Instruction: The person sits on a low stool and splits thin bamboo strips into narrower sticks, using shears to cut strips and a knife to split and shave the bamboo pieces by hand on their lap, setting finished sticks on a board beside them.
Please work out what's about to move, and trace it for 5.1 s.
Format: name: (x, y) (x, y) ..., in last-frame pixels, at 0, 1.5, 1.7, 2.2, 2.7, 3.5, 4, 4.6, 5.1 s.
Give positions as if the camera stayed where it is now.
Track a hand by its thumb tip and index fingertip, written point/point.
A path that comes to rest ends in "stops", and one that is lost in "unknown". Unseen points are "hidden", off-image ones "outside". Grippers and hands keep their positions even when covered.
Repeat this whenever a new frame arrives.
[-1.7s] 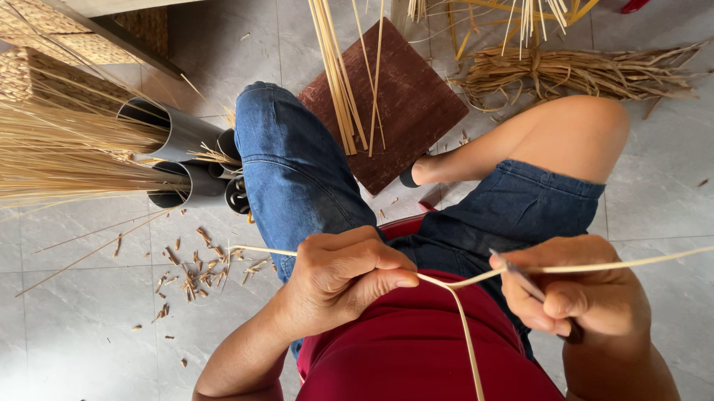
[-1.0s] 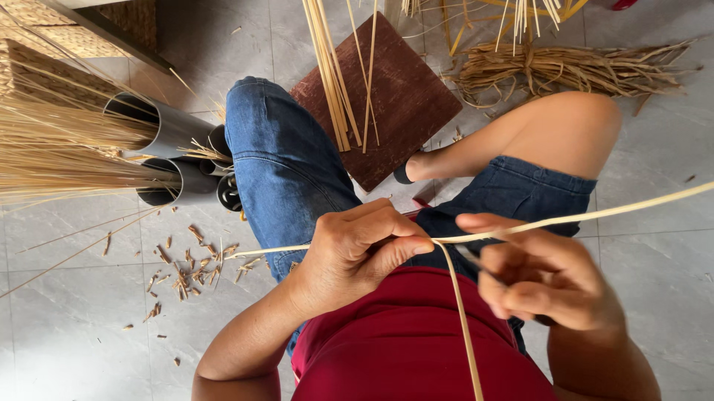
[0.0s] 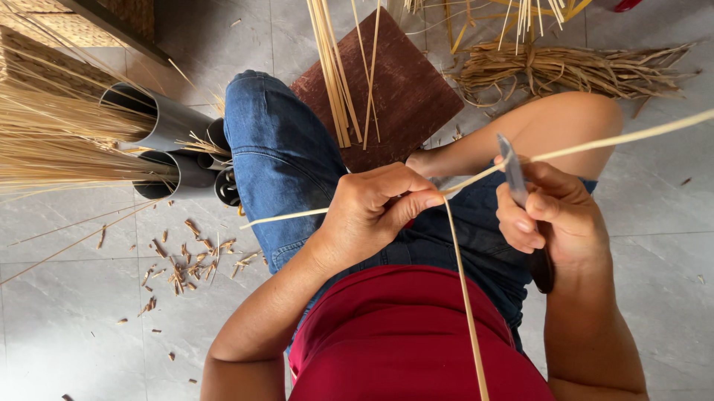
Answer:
black-handled knife: (524, 206) (469, 212) (473, 207) (507, 185) (465, 195) (475, 185) (457, 189) (467, 179) (444, 181)
long bamboo strip: (480, 178) (481, 166) (479, 167) (485, 143) (499, 144) (497, 130) (516, 140) (516, 120) (528, 133)
thin bamboo sliver: (469, 312) (478, 313) (475, 307) (474, 292) (476, 290) (464, 283) (464, 282) (456, 283) (456, 284)
left hand: (437, 203)/(432, 195) (433, 183)/(432, 178) (414, 184)/(418, 176) (435, 155)/(438, 147) (428, 163)/(433, 155) (417, 152)/(423, 146) (403, 154)/(407, 150) (408, 149)/(415, 147) (400, 150)/(406, 150)
right hand: (543, 203)/(504, 165) (474, 211)/(450, 170) (478, 204)/(454, 167) (515, 170)/(487, 142) (461, 185)/(442, 153) (473, 169)/(453, 142) (457, 174)/(435, 153) (462, 166)/(444, 142) (444, 169)/(426, 149)

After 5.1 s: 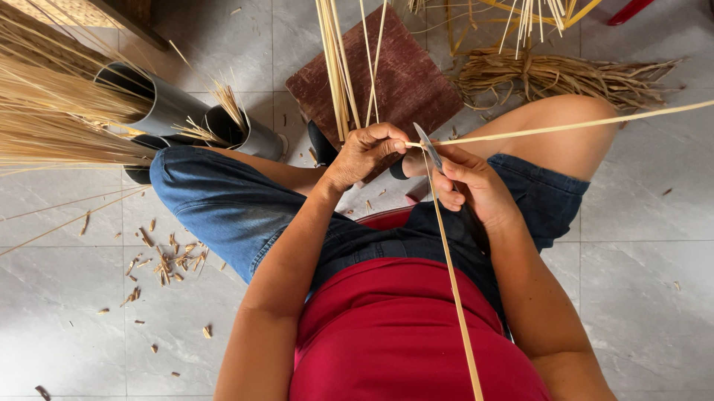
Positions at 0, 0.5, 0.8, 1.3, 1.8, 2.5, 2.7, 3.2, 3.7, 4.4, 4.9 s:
black-handled knife: (446, 178) (459, 176) (445, 175) (446, 174) (436, 175) (437, 172) (439, 171) (425, 178) (431, 173) (423, 171) (430, 100)
long bamboo strip: (535, 131) (539, 120) (546, 111) (544, 114) (546, 90) (525, 104) (526, 106) (526, 85) (502, 103) (520, 66) (389, 36)
thin bamboo sliver: (454, 284) (451, 281) (456, 281) (450, 285) (450, 286) (443, 285) (442, 286) (440, 282) (439, 283) (448, 275) (323, 204)
left hand: (403, 144)/(409, 145) (409, 142)/(416, 140) (411, 143)/(416, 142) (400, 144)/(406, 144) (401, 144)/(407, 144) (392, 143)/(399, 142) (393, 142)/(400, 142) (386, 146)/(391, 146) (388, 143)/(393, 143) (388, 140)/(394, 138) (420, 181)/(432, 181)
right hand: (448, 165)/(430, 144) (460, 153)/(442, 133) (444, 162)/(427, 140) (443, 155)/(426, 136) (433, 159)/(419, 140) (433, 153)/(419, 137) (435, 149)/(420, 135) (417, 158)/(400, 142) (425, 151)/(411, 135) (413, 153)/(400, 135) (427, 106)/(424, 78)

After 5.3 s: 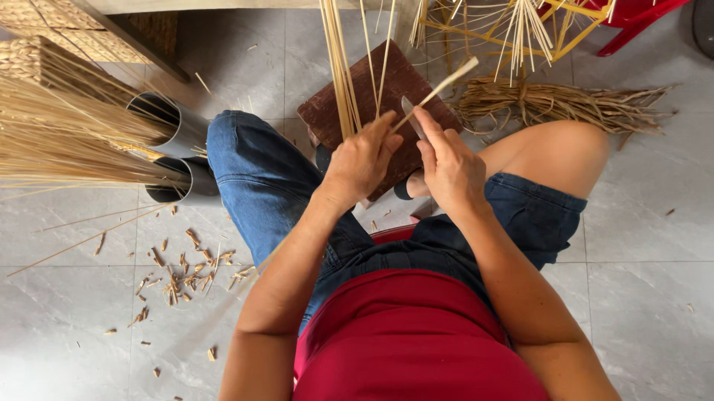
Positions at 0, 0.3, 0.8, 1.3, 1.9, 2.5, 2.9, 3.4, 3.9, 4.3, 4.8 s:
black-handled knife: (422, 131) (434, 141) (514, 105) (463, 170) (465, 160) (517, 140) (452, 157) (417, 152) (401, 133) (395, 126) (395, 126)
long bamboo strip: (430, 96) (435, 105) (437, 154) (421, 142) (424, 162) (429, 152) (379, 121) (375, 96) (372, 81) (385, 112) (335, 37)
thin bamboo sliver: (361, 203) (385, 189) (443, 153) (384, 191) (372, 181) (349, 195) (335, 178) (337, 167) (334, 157) (340, 168) (296, 140)
left hand: (396, 133)/(392, 106) (400, 156)/(405, 149) (384, 195)/(390, 190) (382, 196)/(394, 198) (373, 186)/(384, 185) (363, 196)/(370, 196) (346, 176)/(357, 172) (349, 161)/(356, 159) (347, 153)/(352, 155) (358, 160)/(361, 161) (312, 95)/(319, 99)
right hand: (421, 145)/(424, 109) (430, 151)/(446, 119) (501, 123)/(518, 93) (435, 157)/(431, 147) (440, 145)/(440, 148) (500, 116)/(501, 118) (442, 129)/(439, 126) (398, 135)/(412, 113) (393, 117)/(406, 92) (392, 104)/(385, 109) (428, 19)/(421, 17)

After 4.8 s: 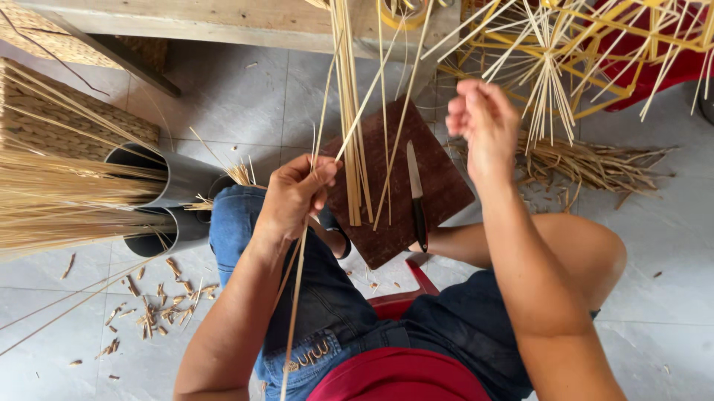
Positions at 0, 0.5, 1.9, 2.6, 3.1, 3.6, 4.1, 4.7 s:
long bamboo strip: (363, 106) (360, 73) (367, 68) (370, 80) (452, 115) (424, 118) (422, 125) (381, 184)
thin bamboo sliver: (306, 217) (316, 169) (321, 159) (322, 211) (323, 247) (324, 232) (322, 200) (272, 48)
metal shears: (404, 7) (404, 7) outside outside stops
left hand: (330, 168)/(336, 171) (331, 158)/(339, 160) (337, 154)/(342, 155) (346, 151)/(351, 152) (360, 195)/(365, 198) (345, 163)/(356, 164) (319, 119)/(334, 115) (325, 77)/(330, 71)
right hand: (470, 94)/(462, 90) (445, 3)/outside outside (360, 116)/(352, 122) (564, 13)/(539, 19) (425, 105)/(416, 112) (420, 119)/(412, 122) (372, 169)/(361, 168)

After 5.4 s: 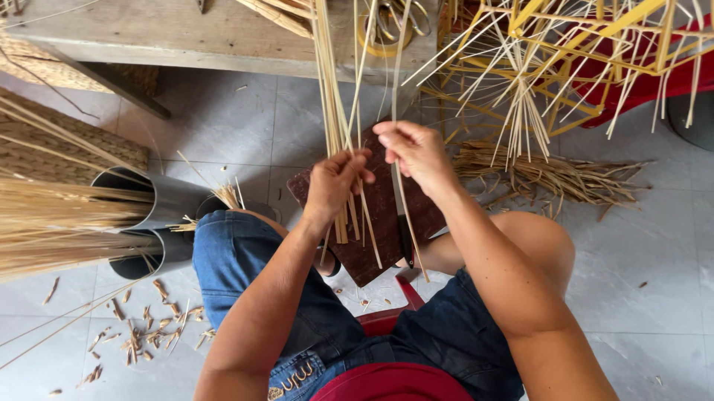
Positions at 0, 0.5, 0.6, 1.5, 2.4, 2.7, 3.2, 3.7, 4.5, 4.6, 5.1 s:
long bamboo strip: (395, 139) (409, 132) (409, 132) (381, 175) (340, 137) (333, 132) (337, 133) (340, 122) (346, 123) (346, 123) (370, 140)
narrow bamboo stick: (353, 117) (352, 119) (353, 118) (355, 113) (355, 89) (355, 86) (357, 78) (361, 70) (363, 70) (362, 68) (360, 91)
metal shears: (396, 17) (396, 17) (396, 17) (396, 17) (396, 17) (396, 17) (396, 17) (381, 12) outside (448, 1) (488, 65)
left hand: (363, 159)/(370, 155) (373, 152)/(376, 138) (379, 153)/(383, 138) (363, 129)/(377, 125) (342, 134)/(347, 135) (334, 140)/(340, 139) (337, 142)/(343, 139) (339, 144)/(345, 141) (343, 144)/(348, 137) (341, 145)/(346, 139) (351, 163)/(359, 164)
right hand: (383, 136)/(376, 134) (401, 130)/(393, 137) (402, 131)/(394, 137) (384, 175)/(375, 192) (407, 137)/(400, 133) (400, 136)/(395, 130) (428, 34)/(437, 14) (412, 13)/(398, 9) outside (438, 6)/outside (500, 81)/(474, 66)

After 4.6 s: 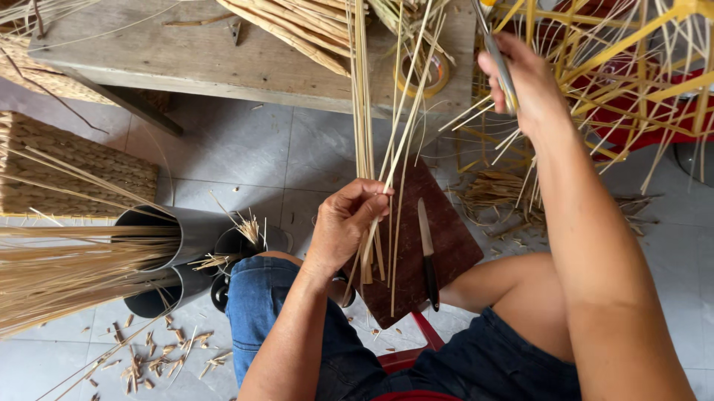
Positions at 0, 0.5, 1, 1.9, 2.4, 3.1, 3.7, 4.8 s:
long bamboo strip: (390, 178) (414, 196) (392, 183) (355, 161) (361, 202) (426, 270) (348, 272) (382, 349)
narrow bamboo stick: (398, 111) (391, 132) (393, 129) (379, 175) stops
metal shears: (495, 56) (550, 136) (540, 141) (446, 70) hidden hidden hidden hidden
left hand: (384, 201)/(390, 194) (393, 219)/(400, 220) (377, 208)/(384, 205) (353, 178)/(357, 172) (347, 166)/(350, 163) (447, 369)/(449, 353) outside/(464, 377) outside
right hand: (486, 61)/(491, 44) (559, 152)/(526, 129) (531, 166)/(514, 150) (445, 93)/(457, 73) (393, 286)/(381, 283) (431, 324)/(425, 321) (424, 369)/(421, 369) (428, 257)/(433, 245)

